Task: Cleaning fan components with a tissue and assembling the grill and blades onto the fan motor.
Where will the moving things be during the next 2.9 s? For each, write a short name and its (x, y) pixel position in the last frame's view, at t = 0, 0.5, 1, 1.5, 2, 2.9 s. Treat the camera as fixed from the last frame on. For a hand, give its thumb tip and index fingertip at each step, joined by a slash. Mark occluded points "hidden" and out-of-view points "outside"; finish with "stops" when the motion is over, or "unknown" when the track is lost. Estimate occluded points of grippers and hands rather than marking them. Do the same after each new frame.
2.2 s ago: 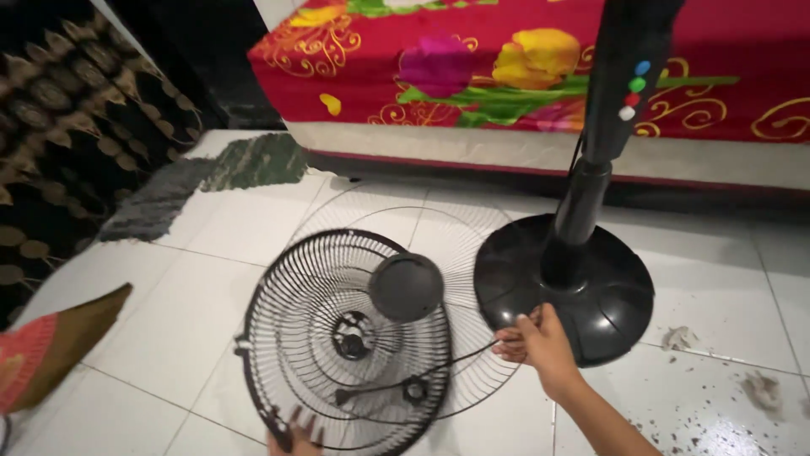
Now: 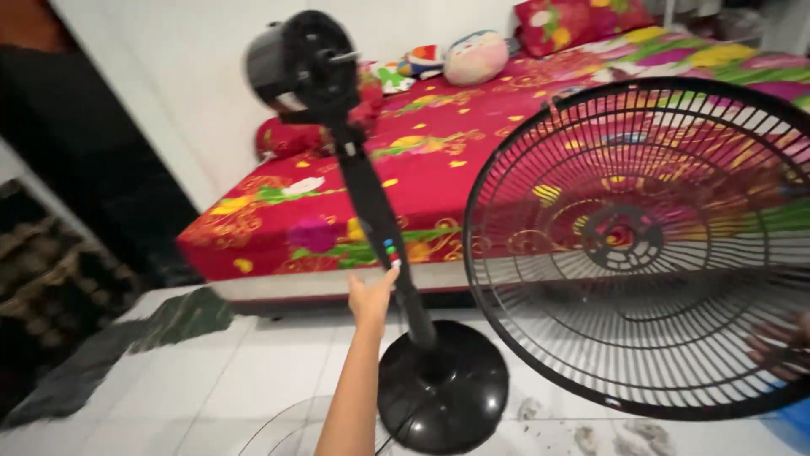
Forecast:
black plastic rear fan grille: hidden (609, 223) (606, 222) (618, 215) (606, 154) (300, 104)
black fan stand with motor: (387, 247) (386, 256) (398, 269) (396, 297) (393, 311) (400, 340)
left hand: (398, 267)/(359, 273) (407, 246)/(373, 252) (420, 268)/(392, 274) (424, 300)/(392, 304) (431, 322)/(401, 318) outside

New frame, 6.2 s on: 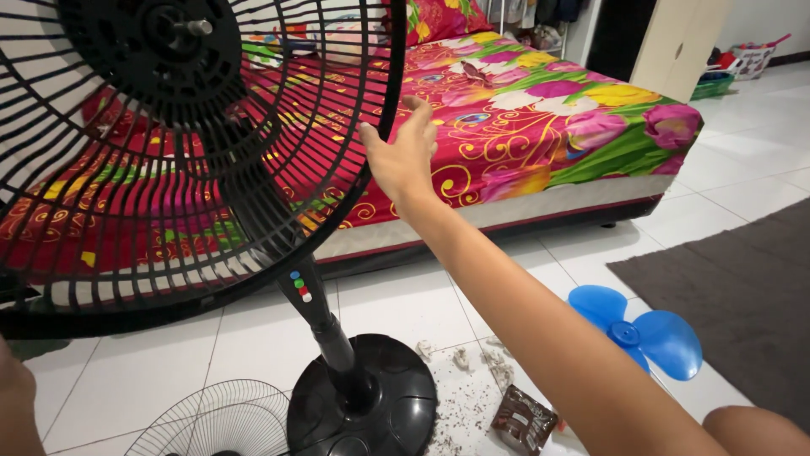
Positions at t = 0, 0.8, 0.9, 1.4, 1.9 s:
right hand: (361, 128)/(404, 101) (349, 142)/(388, 93) (342, 142)/(376, 91) (309, 149)/(338, 79) (241, 162)/(242, 59)

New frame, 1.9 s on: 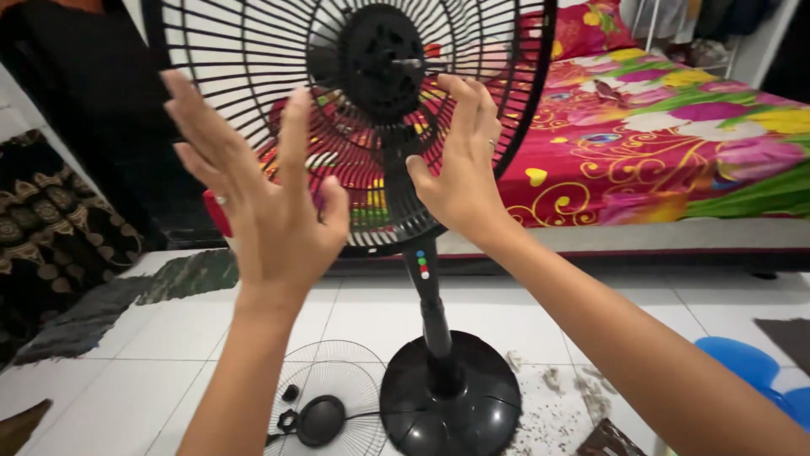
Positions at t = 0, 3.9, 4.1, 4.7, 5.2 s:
black grille lock nut ring: (287, 421) hidden hidden (188, 336) (180, 324)
black blade cap knob: (290, 393) (275, 428) (260, 401) (192, 318) (163, 295)
left hand: (310, 177)/(299, 94) (285, 430)/(280, 422) (264, 396)/(261, 390) (206, 320)/(207, 304) (190, 308)/(173, 260)

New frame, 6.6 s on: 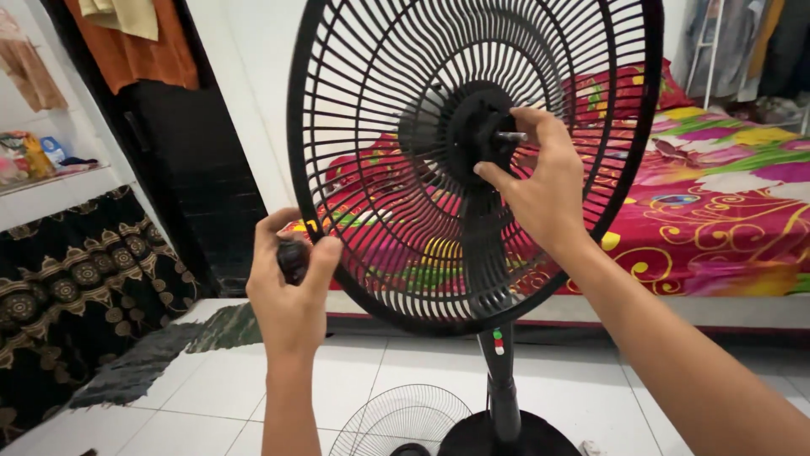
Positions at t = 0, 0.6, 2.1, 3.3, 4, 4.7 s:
black plastic rear fan grille: (481, 137) (480, 133) (462, 134) (459, 136) (460, 137) (450, 132)
black blade cap knob: (292, 260) (314, 256) (296, 248) (295, 250) (296, 254) hidden
left hand: (338, 240)/(297, 213) (345, 232)/(328, 200) (316, 221)/(321, 210) (313, 223)/(320, 213) (313, 222)/(319, 211) (307, 223)/(312, 208)
right hand: (481, 168)/(517, 111) (482, 171)/(482, 111) (468, 118)/(513, 165) (469, 164)/(501, 107) (471, 162)/(498, 101) (469, 116)/(505, 166)

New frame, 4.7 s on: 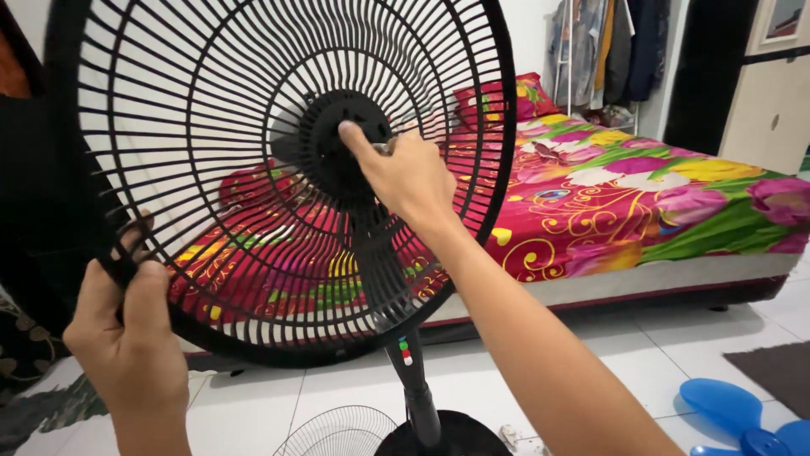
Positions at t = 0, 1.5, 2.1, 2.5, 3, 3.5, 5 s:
black grille lock nut ring: (359, 149) (362, 145) (364, 142) (363, 141) (366, 143) (371, 139) (376, 137)
left hand: (147, 265)/(154, 246) (148, 263)/(163, 246) (155, 266)/(162, 237) (145, 263)/(164, 257) (155, 266)/(166, 235) (172, 267)/(184, 285) (163, 267)/(178, 249)
right hand: (338, 130)/(386, 180) (341, 166)/(384, 121) (335, 149)/(386, 142) (326, 147)/(392, 155) (351, 177)/(372, 113) (341, 135)/(388, 147) (354, 157)/(399, 130)

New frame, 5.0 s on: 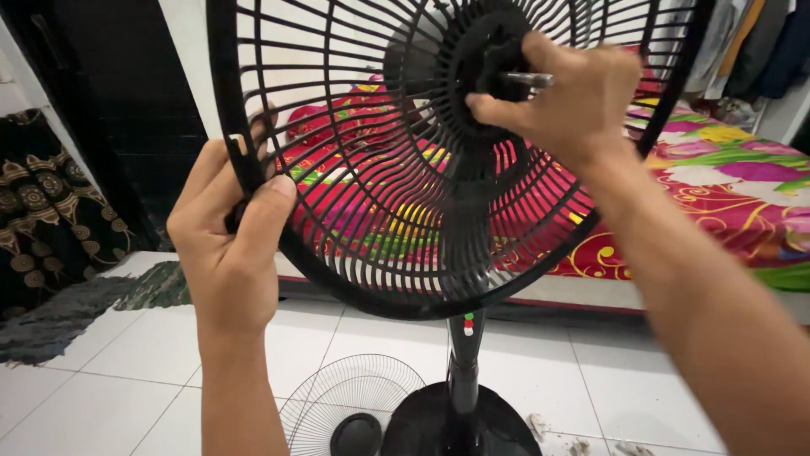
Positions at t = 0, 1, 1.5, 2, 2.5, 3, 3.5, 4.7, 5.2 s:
black blade cap knob: (235, 219) (238, 218) (232, 219) (234, 223) (229, 220) (249, 226) (305, 234) (267, 233) (232, 219)
left hand: (278, 177)/(293, 161) (279, 179)/(294, 183) (277, 179)/(288, 153) (283, 180)/(288, 187) (275, 181)/(285, 194) (306, 198)/(312, 203) (354, 204)/(350, 164) (326, 203)/(324, 215) (291, 188)/(289, 187)
right hand: (470, 97)/(533, 71) (461, 115)/(512, 46) (460, 94)/(528, 61) (471, 52)/(506, 96) (467, 105)/(528, 40) (471, 88)/(530, 77) (492, 41)/(497, 113) (472, 74)/(517, 72) (481, 79)/(522, 86)

